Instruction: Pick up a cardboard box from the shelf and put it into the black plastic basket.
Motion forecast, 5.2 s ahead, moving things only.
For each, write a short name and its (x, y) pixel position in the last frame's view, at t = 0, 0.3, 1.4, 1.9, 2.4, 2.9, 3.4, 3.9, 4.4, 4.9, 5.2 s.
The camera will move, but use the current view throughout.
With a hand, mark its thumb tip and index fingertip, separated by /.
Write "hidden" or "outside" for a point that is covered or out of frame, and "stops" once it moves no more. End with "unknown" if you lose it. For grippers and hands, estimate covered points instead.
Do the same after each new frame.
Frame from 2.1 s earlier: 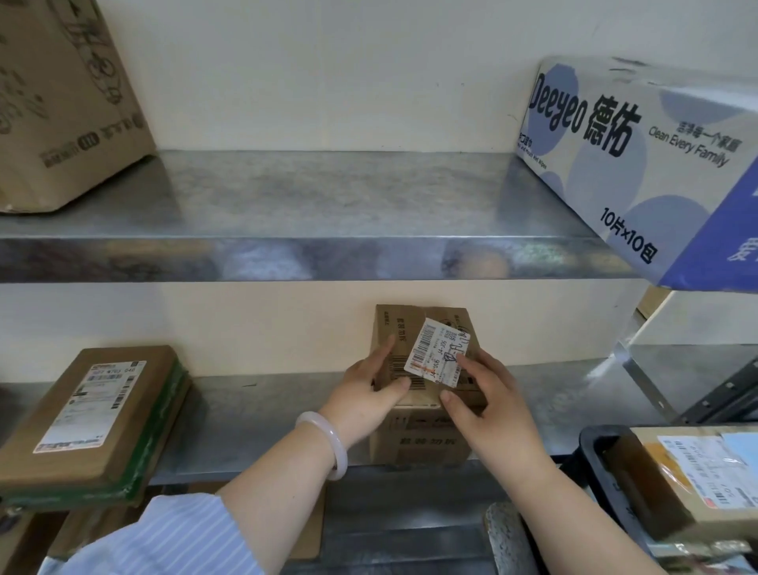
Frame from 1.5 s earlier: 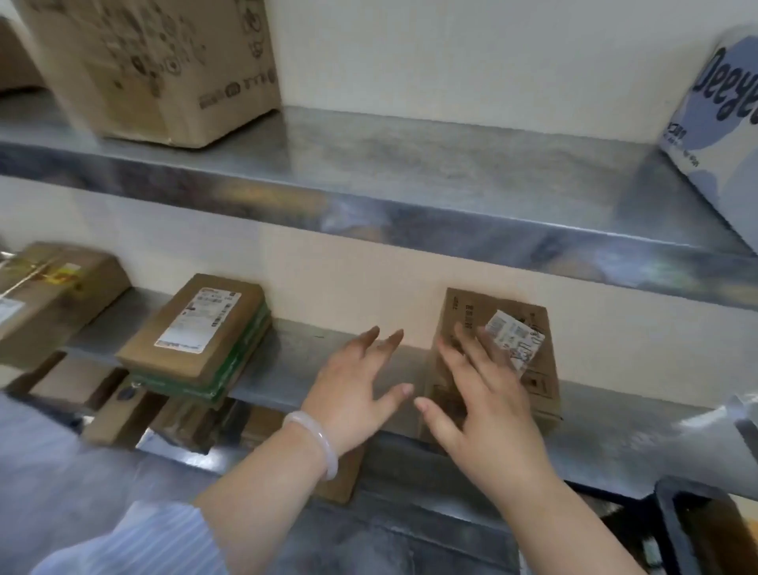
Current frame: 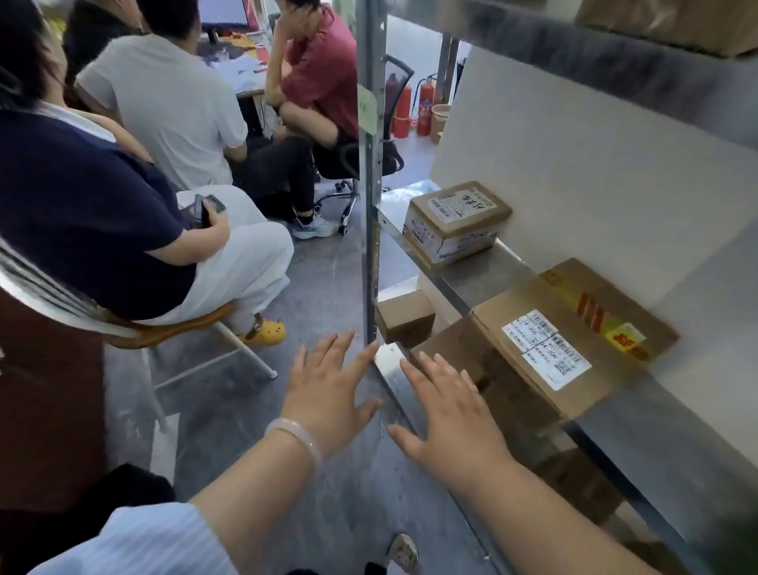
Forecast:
small cardboard box with blue note: (405, 318) (405, 318) (405, 318) (405, 318) (401, 318) (386, 313) (382, 321) (420, 417) outside hidden hidden
left hand: (383, 390)/(375, 329) (373, 347)/(369, 301) (361, 323)/(373, 296) (386, 323)/(395, 301) (389, 326)/(396, 304) (365, 309)/(372, 300) (361, 319)/(369, 298) (379, 416)/(404, 369) outside unknown
right hand: (386, 418)/(403, 351) (384, 365)/(401, 314) (354, 327)/(387, 313) (371, 325)/(398, 310) (375, 331)/(400, 318) (376, 317)/(395, 310) (368, 329)/(391, 311) (382, 442)/(435, 424) unknown

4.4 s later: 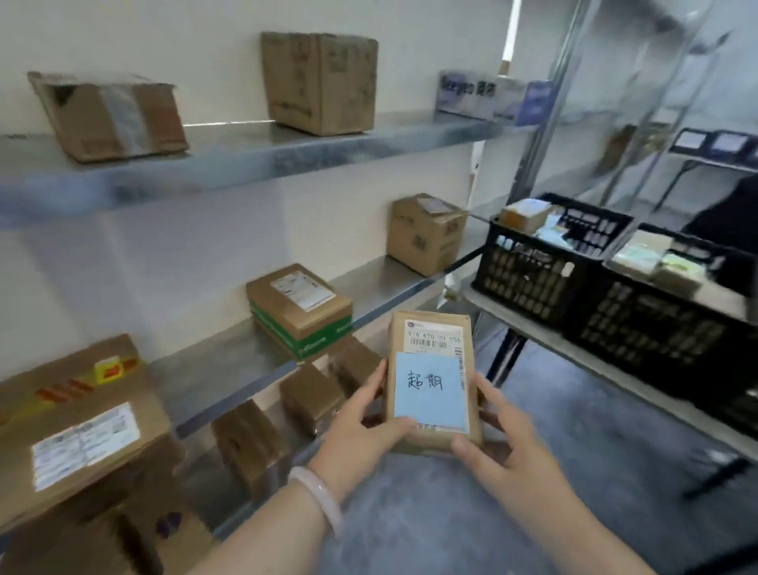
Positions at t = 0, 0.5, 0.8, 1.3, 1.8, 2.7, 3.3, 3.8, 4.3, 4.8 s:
small cardboard box with blue note: (432, 379) outside hidden hidden hidden hidden hidden hidden hidden hidden
left hand: (414, 421)/(385, 357) (711, 527)/(720, 432) outside unknown
right hand: (451, 442)/(476, 375) outside unknown

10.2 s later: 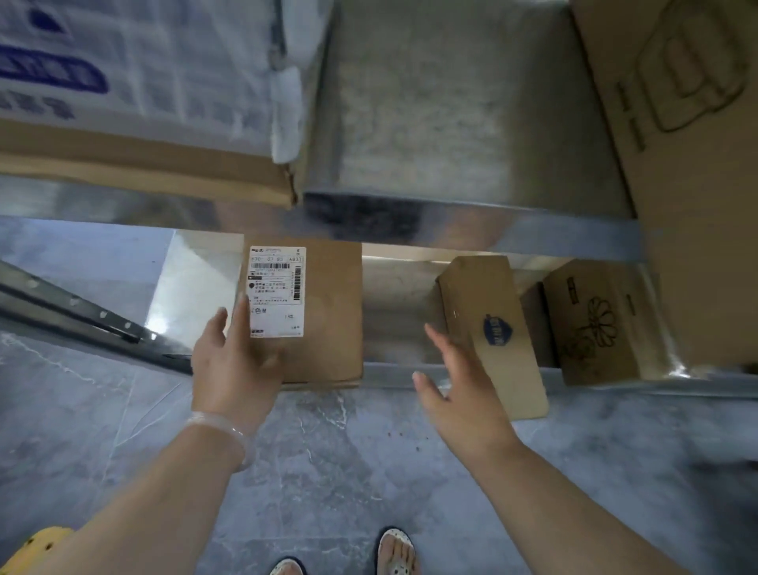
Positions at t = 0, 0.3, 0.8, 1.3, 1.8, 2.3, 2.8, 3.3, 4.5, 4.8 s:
long cardboard box with blue logo and blue note: (493, 334) (493, 334) (503, 357) (508, 379) (518, 388) (539, 411) outside hidden hidden hidden
left hand: (277, 347)/(248, 295) (445, 377)/(428, 321) (515, 385)/(490, 336) (529, 391)/(475, 340) (502, 412)/(483, 371) (550, 448)/(502, 372) outside unknown
right hand: (416, 368)/(426, 320) (517, 379)/(534, 339) (528, 390)/(523, 358) (561, 428)/(555, 392) (588, 431)/(569, 400) (577, 469)/(597, 415) outside unknown

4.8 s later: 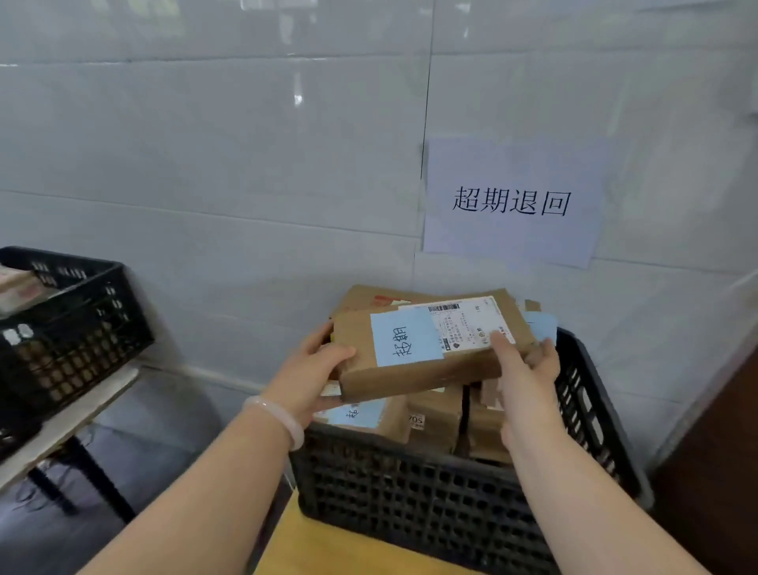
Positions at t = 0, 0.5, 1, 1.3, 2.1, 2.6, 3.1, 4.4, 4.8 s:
long cardboard box with blue logo and blue note: (429, 344) (384, 362) (373, 366) (395, 379) hidden hidden hidden hidden hidden
left hand: (351, 350)/(344, 321) (328, 347)/(314, 337) (324, 367)/(310, 338) (257, 476)/(219, 418) unknown
right hand: (490, 329)/(537, 332) (432, 370)/(459, 358) (393, 381)/(419, 322) (279, 510)/(276, 418) unknown

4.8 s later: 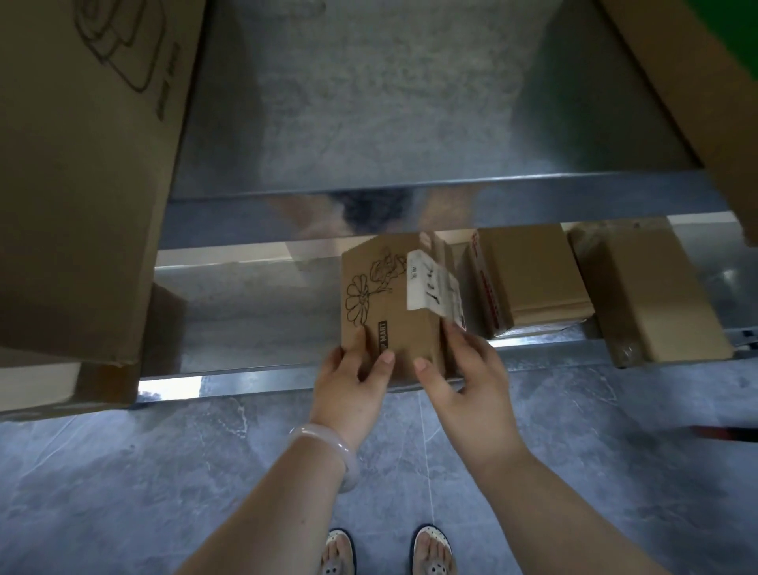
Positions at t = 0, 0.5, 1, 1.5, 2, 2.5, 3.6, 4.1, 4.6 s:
Pop Mart cardboard box with flower drawing: (400, 308) (360, 307) (368, 328) stops
small cardboard box with red-printed tape and blue note: (531, 280) (531, 280) (531, 280) (531, 280) (534, 277) (571, 280) (545, 291) (573, 293) outside
left hand: (393, 347)/(361, 322) (360, 357)/(330, 301) (447, 369)/(420, 297) (586, 355)/(556, 297) (545, 319)/(504, 283) (613, 296)/(532, 283) (557, 300)/(529, 287) (568, 320)/(592, 293) outside
right hand: (418, 360)/(442, 319) (380, 398)/(386, 338) (483, 410)/(505, 336) (680, 383)/(700, 324) (592, 318)/(590, 280) (641, 328)/(604, 292) (572, 345)/(570, 308) (620, 335)/(620, 302) outside

